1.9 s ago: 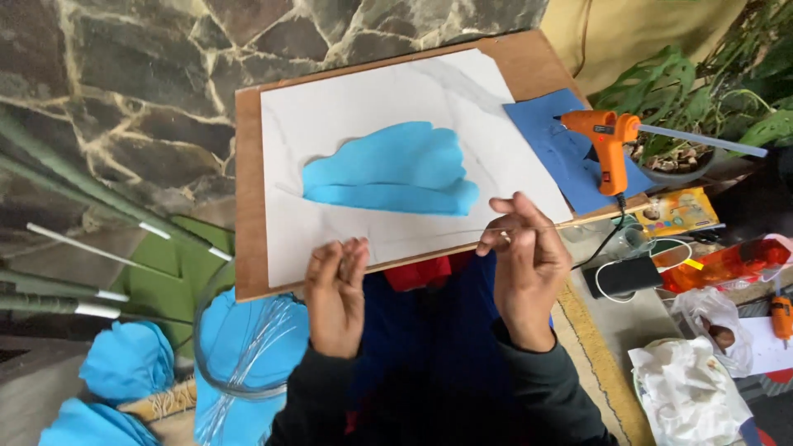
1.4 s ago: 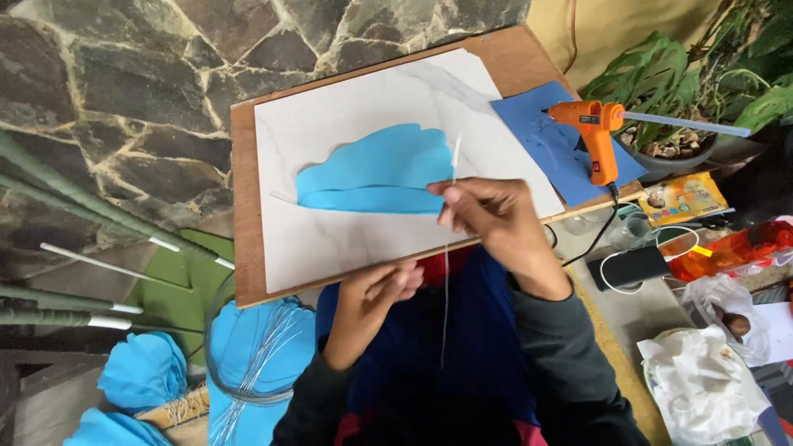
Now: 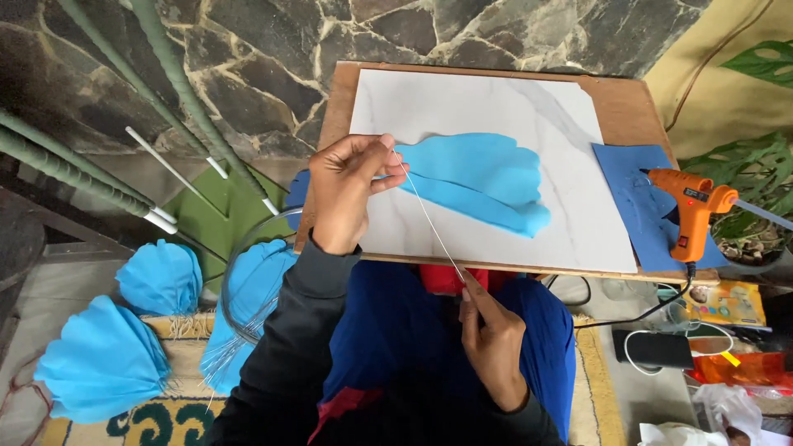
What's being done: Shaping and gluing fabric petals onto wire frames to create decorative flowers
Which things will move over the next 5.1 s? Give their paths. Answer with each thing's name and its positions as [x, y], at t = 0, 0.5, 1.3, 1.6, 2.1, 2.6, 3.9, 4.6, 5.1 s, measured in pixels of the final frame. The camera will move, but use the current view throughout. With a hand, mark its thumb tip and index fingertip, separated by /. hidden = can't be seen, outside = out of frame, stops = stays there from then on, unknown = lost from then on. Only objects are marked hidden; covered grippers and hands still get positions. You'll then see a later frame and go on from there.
thin metal wire: [429, 218] [426, 217] [433, 234] [384, 153] [417, 189] [418, 139] [495, 139] [443, 143] [451, 153]
light blue fabric petal: [473, 180] [473, 180] [473, 180] [473, 180] [473, 180] [473, 180] [489, 201] [480, 195] [476, 196]
left hand: [387, 145]/[391, 146] [381, 147]/[388, 140] [432, 215]/[436, 212] [395, 161]/[399, 156] [424, 194]/[428, 189] [434, 197]/[437, 185] [441, 209]/[453, 178] [440, 200]/[434, 154] [441, 199]/[434, 158]
right hand: [468, 296]/[466, 270] [468, 300]/[464, 270] [463, 289]/[445, 265] [497, 278]/[481, 255] [456, 283]/[462, 271] [453, 298]/[460, 277] [552, 156]/[550, 150] [511, 186]/[500, 180] [526, 203]/[511, 192]

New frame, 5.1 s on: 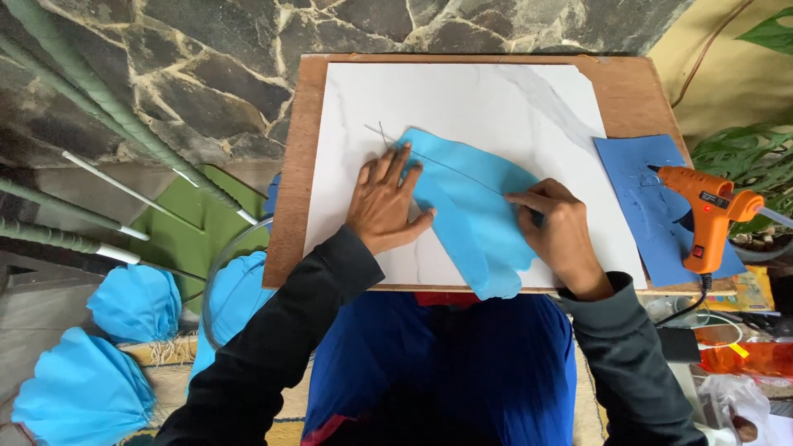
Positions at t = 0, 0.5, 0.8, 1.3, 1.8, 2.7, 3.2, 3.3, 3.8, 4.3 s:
left hand: [431, 212]/[419, 167] [427, 213]/[417, 168] [427, 213]/[416, 166] [424, 214]/[429, 167] [426, 205]/[434, 161] [428, 204]/[424, 164] [424, 205]/[422, 162] [422, 203]/[421, 161] [420, 206]/[430, 164] [422, 201]/[431, 163]
right hand: [523, 210]/[506, 200] [523, 206]/[505, 195] [522, 203]/[517, 195] [594, 190]/[583, 180] [532, 224]/[516, 204] [536, 228]/[516, 209] stops

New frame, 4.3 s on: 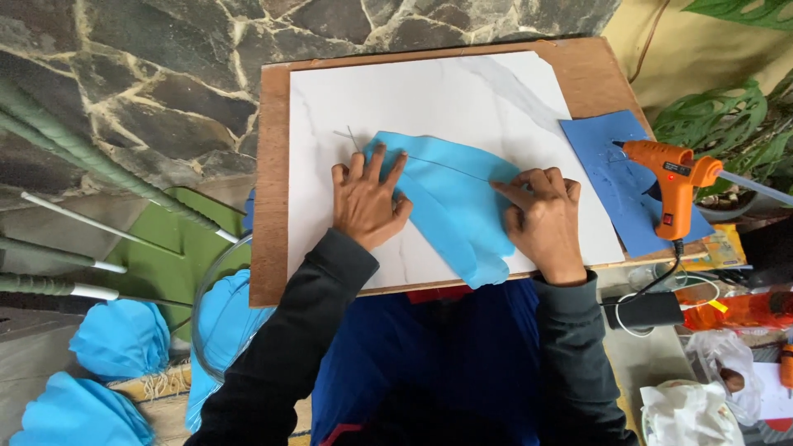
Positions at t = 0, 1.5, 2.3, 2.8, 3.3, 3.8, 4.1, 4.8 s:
right hand: [514, 208]/[493, 187] [514, 208]/[494, 191] [516, 212]/[502, 190] [515, 211]/[502, 194] [520, 209]/[503, 191] [517, 209]/[500, 189] [574, 195]/[554, 166] [534, 202]/[514, 186]

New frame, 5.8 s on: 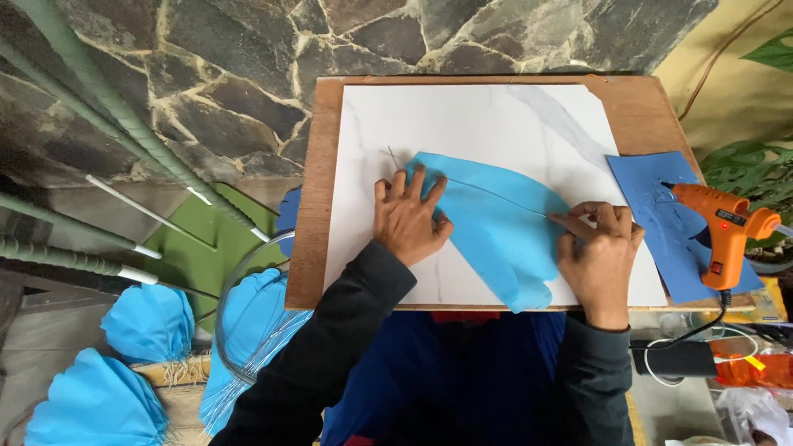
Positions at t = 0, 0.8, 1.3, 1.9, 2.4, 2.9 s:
right hand: [569, 236]/[549, 221] [605, 228]/[590, 202] [561, 232]/[540, 220] [558, 235]/[539, 217] [557, 234]/[537, 217] [570, 241]/[549, 217]

